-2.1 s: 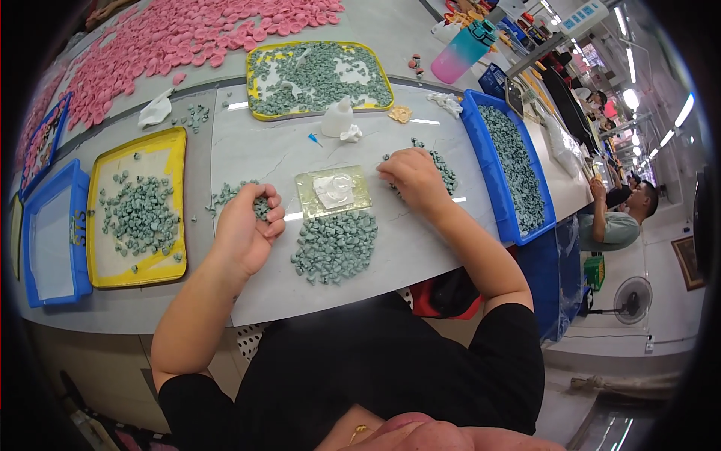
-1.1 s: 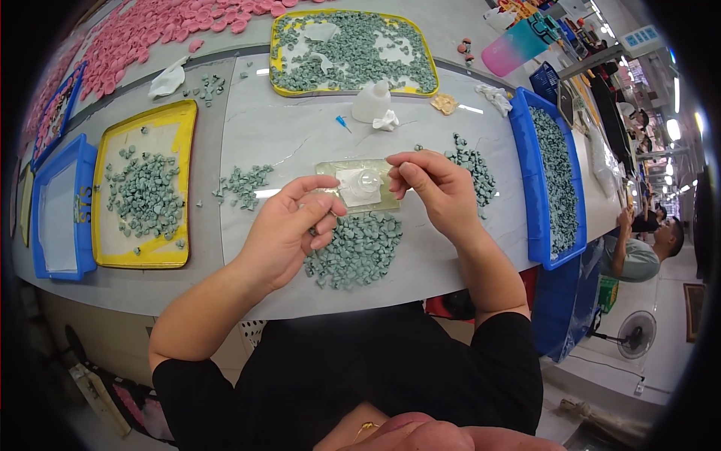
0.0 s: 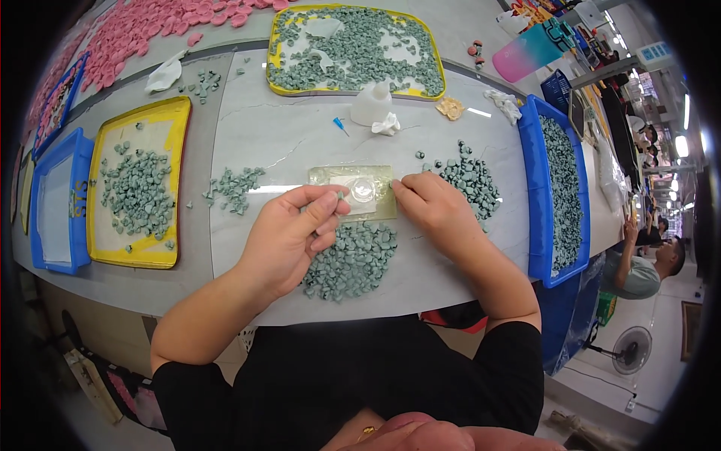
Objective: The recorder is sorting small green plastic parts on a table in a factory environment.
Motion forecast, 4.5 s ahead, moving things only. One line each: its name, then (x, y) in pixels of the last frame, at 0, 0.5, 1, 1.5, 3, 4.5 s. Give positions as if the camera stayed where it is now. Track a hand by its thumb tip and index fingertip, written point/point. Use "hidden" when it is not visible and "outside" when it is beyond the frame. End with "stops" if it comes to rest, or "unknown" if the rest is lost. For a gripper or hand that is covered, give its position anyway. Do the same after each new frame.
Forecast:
handful of small green plastic parts: hidden hidden hidden hidden (312, 248) (296, 231)
small green plastic part: (391, 184) (363, 185) (357, 191) (347, 214) hidden hidden
left hand: (332, 195)/(341, 191) (333, 204)/(339, 220) (324, 209)/(325, 231) (324, 216)/(323, 244) (338, 236)/(335, 254) (324, 220)/(340, 214)
right hand: (407, 202)/(398, 185) (382, 204)/(372, 183) (368, 203)/(361, 192) (355, 221)/(352, 213) (370, 208)/(364, 194) (370, 218)/(360, 205)

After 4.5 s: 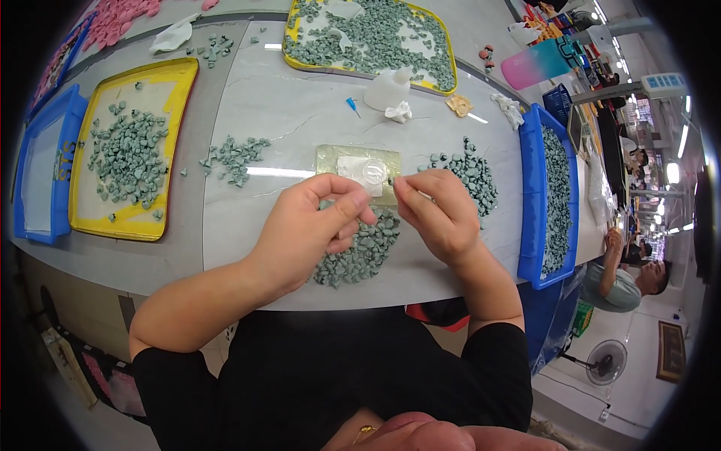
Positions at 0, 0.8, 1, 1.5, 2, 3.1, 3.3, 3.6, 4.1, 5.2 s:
handful of small green plastic parts: (326, 205) hidden hidden hidden (321, 220) hidden hidden (325, 215) (318, 212) hidden
small green plastic part: (391, 180) (384, 178) (388, 181) (374, 207) (361, 213) hidden hidden hidden hidden hidden
left hand: (362, 195)/(374, 191) (339, 185)/(347, 200) (352, 195)/(353, 219) (357, 199)/(362, 221) (351, 206)/(351, 225) (351, 199)/(369, 211) (356, 200)/(369, 214) (363, 205)/(373, 207) (343, 205)/(357, 196) (324, 183)/(324, 212)
right hand: (402, 200)/(400, 184) (392, 187)/(392, 182) (393, 191)/(393, 191) (384, 220)/(384, 210) (369, 224)/(369, 220) (400, 189)/(392, 169) (378, 206)/(371, 192) (379, 215)/(379, 198) (385, 199)/(380, 184) (374, 195)/(370, 189)

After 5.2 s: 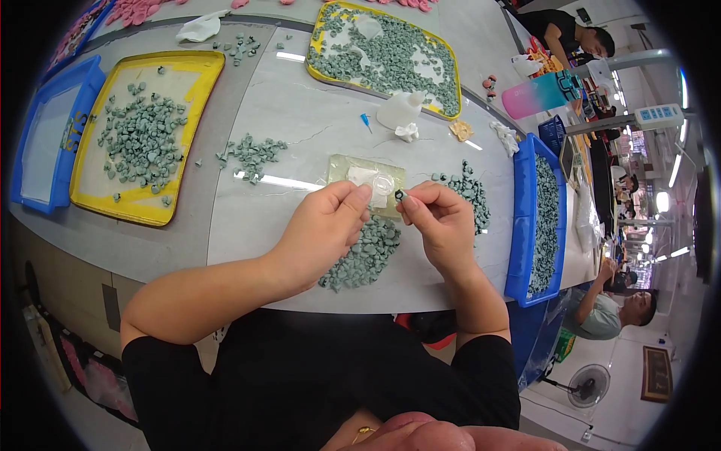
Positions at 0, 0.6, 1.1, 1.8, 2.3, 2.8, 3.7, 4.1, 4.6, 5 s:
small green plastic part: (400, 196) (382, 213) (373, 219) hidden hidden hidden hidden hidden hidden hidden
small green plastic part: hidden hidden hidden hidden (377, 211) (388, 211) (387, 186) (382, 188) (392, 198) (382, 207)
left hand: (368, 187)/(364, 213) (374, 193)/(363, 227) (366, 203)/(358, 230) (362, 192)/(373, 207) (354, 175)/(371, 189) (378, 212)/(387, 219) (357, 193)/(361, 180) (352, 195)/(355, 185) (359, 194)/(358, 212) (365, 199)/(363, 216)
right hand: (404, 203)/(401, 198) (386, 231)/(391, 215) (376, 226)/(377, 225) (429, 206)/(427, 194) (394, 223)/(387, 214) (398, 225)/(393, 207) (403, 203)/(400, 189) (392, 206)/(389, 188) (398, 206)/(395, 203) (387, 219)/(391, 207)

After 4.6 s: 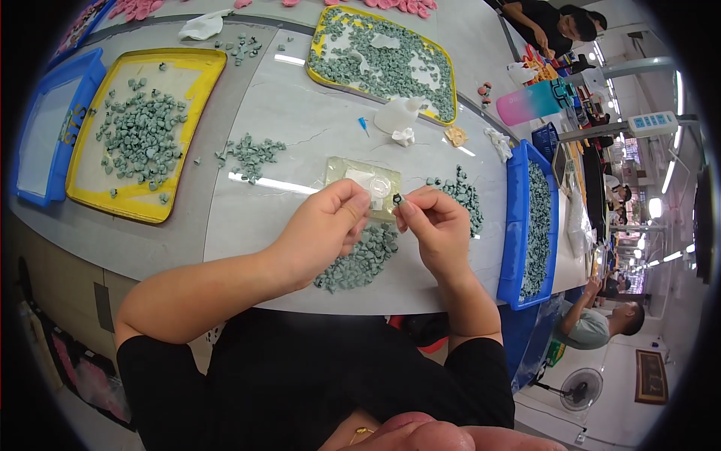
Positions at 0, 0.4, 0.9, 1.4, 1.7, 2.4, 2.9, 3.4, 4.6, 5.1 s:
handful of small green plastic parts: hidden hidden hidden hidden hidden hidden hidden hidden (355, 202) (338, 199)
small green plastic part: (398, 200) (389, 208) (382, 216) (377, 215) hidden hidden hidden hidden hidden hidden
small green plastic part: hidden hidden hidden hidden hidden hidden hidden hidden (418, 191) (402, 192)
left hand: (368, 195)/(366, 212) (373, 200)/(371, 216) (376, 208)/(371, 222) (370, 201)/(367, 222) (373, 208)/(362, 231) (420, 211)/(420, 217) (441, 219)/(445, 236) (431, 218)/(430, 225) (384, 195)/(394, 191) (371, 187)/(375, 189)
right hand: (403, 207)/(400, 205) (392, 220)/(398, 208) (380, 226)/(387, 219) (378, 225)/(382, 209) (400, 209)/(398, 195) (461, 199)/(460, 188) (456, 227)/(465, 213) (433, 233)/(442, 219) (431, 212)/(428, 195) (415, 212)/(412, 195)

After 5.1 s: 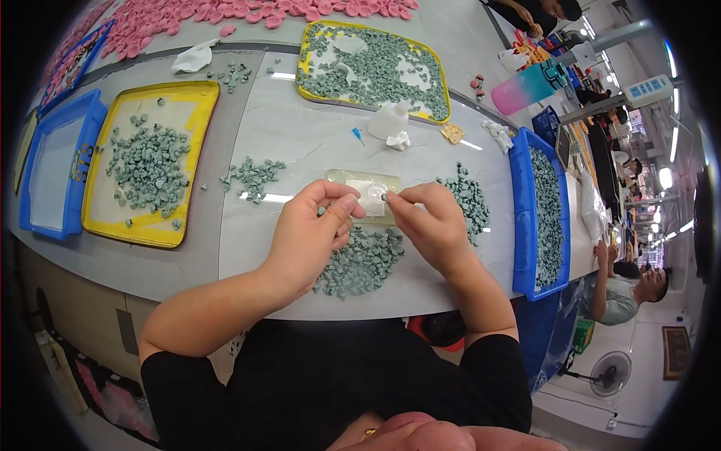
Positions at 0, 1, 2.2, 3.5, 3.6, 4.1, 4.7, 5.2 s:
handful of small green plastic parts: (322, 211) hidden hidden hidden hidden (289, 230) (293, 217) (309, 211)
small green plastic part: (384, 196) (378, 216) hidden hidden hidden hidden hidden hidden
small green plastic part: hidden hidden hidden hidden hidden (353, 206) (359, 201) (380, 196)
left hand: (351, 196)/(356, 197) (366, 205)/(369, 236) (354, 219)/(366, 228) (306, 269)/(313, 276) (301, 272)/(310, 277) (302, 231)/(315, 229) (320, 199)/(338, 204) (335, 204)/(344, 195)
right hand: (400, 214)/(394, 199) (390, 228)/(387, 216) (435, 188)/(431, 177) (328, 269)/(317, 262) (325, 269)/(312, 264) (367, 216)/(357, 210) (377, 214)/(367, 204) (388, 200)/(384, 199)

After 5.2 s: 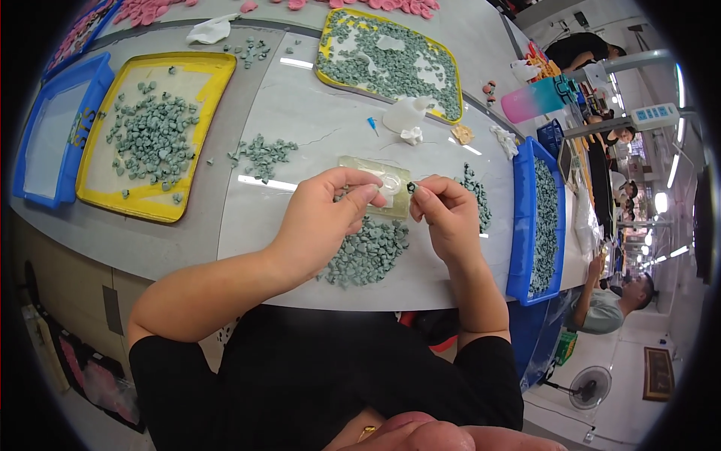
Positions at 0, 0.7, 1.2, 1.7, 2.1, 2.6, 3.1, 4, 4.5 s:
handful of small green plastic parts: (341, 194) hidden hidden hidden (374, 213) (374, 217) (374, 219) hidden hidden
small green plastic part: (411, 187) (417, 206) (417, 204) (408, 205) (408, 210) (409, 208) (406, 208) hidden hidden
left hand: (372, 190)/(378, 182) (405, 198)/(408, 218) (398, 194)/(395, 208) (397, 198)/(396, 212) (401, 206)/(399, 221) (399, 209)/(397, 219) (399, 214)/(394, 221) (357, 253)/(351, 243) (338, 268)/(344, 257)
right hand: (419, 192)/(415, 190) (424, 215)/(427, 205) (423, 214)/(428, 204) (415, 221)/(420, 208) (409, 221)/(415, 215) (410, 216)/(413, 202) (404, 218)/(410, 208) (399, 250)/(393, 239) (411, 239)/(408, 228)

